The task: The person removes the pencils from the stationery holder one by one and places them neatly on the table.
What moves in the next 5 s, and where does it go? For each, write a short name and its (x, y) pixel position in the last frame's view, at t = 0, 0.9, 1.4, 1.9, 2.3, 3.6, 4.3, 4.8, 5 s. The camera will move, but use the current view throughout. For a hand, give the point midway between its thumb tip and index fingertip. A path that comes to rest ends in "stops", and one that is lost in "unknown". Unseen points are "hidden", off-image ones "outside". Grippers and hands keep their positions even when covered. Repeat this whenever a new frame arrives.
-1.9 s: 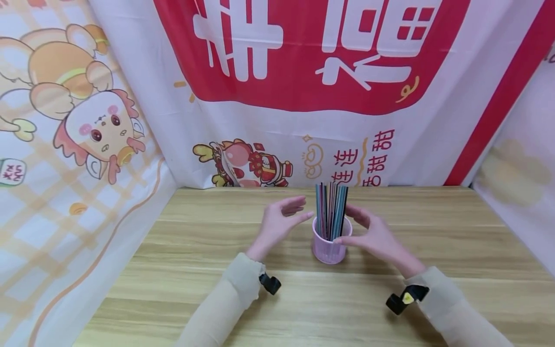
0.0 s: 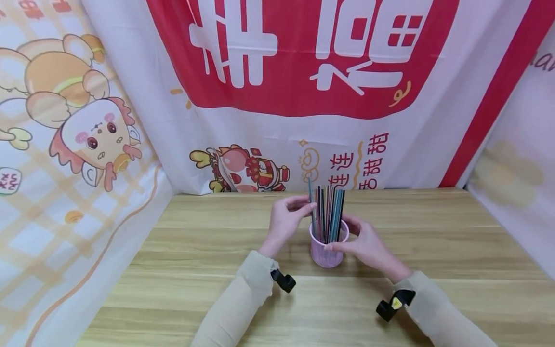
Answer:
teal striped pencil: (312, 210) (287, 194) (290, 208) (292, 219) (291, 226) stops
left hand: (309, 201) (282, 183) (284, 193) (285, 204) (286, 212) (285, 200) (310, 214) (315, 215) (315, 215)

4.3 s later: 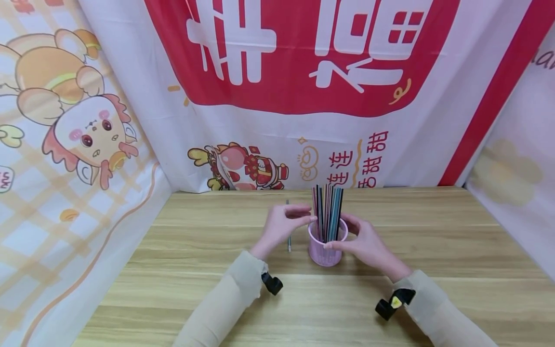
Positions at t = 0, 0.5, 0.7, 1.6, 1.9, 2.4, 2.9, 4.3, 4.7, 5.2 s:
red striped pencil: (316, 212) (316, 212) (316, 212) (318, 213) (317, 212) (310, 204) (304, 197) (278, 213) (278, 220) (280, 224)
left hand: (309, 212) (313, 214) (314, 213) (314, 210) (313, 208) (305, 199) (298, 190) (273, 196) (275, 206) (276, 213)

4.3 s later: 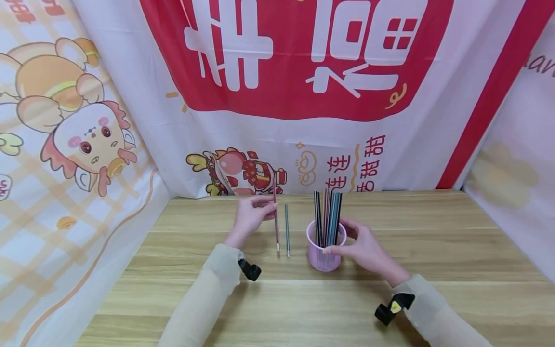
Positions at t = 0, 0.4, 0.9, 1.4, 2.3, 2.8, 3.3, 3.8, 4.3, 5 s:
red striped pencil: (277, 219) (277, 226) (278, 230) (279, 231) (281, 231) (280, 208) stops
left hand: (272, 201) (273, 211) (275, 218) (276, 219) (276, 218) (276, 205) (293, 206) (307, 213) (315, 219) (314, 219)

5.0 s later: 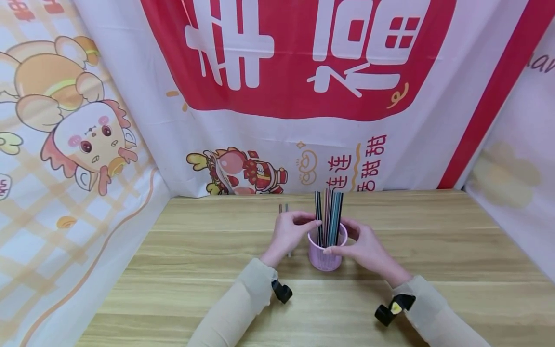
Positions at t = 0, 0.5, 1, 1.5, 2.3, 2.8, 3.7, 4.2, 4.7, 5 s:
black striped pencil: (317, 218) (317, 217) (316, 216) (314, 211) (302, 195) (288, 192) (272, 204) (270, 215) (272, 224) (273, 228)
left hand: (315, 219) (315, 217) (313, 214) (311, 206) (295, 189) (282, 184) (269, 193) (267, 202) (270, 211) (271, 215)

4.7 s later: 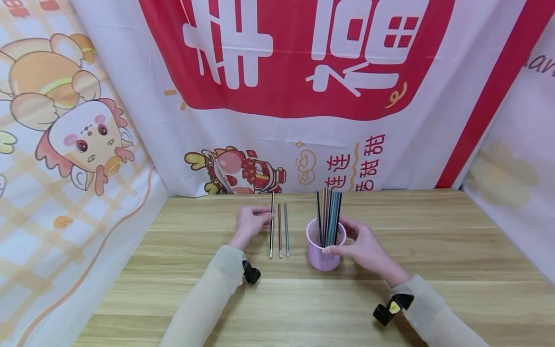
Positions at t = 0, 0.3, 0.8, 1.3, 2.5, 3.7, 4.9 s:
left hand: (269, 211) (269, 215) (269, 219) (269, 220) (292, 208) (315, 218) (314, 211)

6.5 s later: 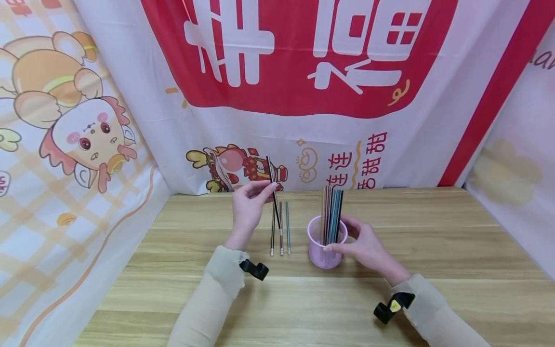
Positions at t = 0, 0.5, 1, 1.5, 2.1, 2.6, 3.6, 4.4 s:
black striped pencil: (275, 196) (265, 204) (263, 212) (263, 220) (264, 225) stops
left hand: (270, 183) (261, 190) (260, 197) (262, 207) (262, 213) stops

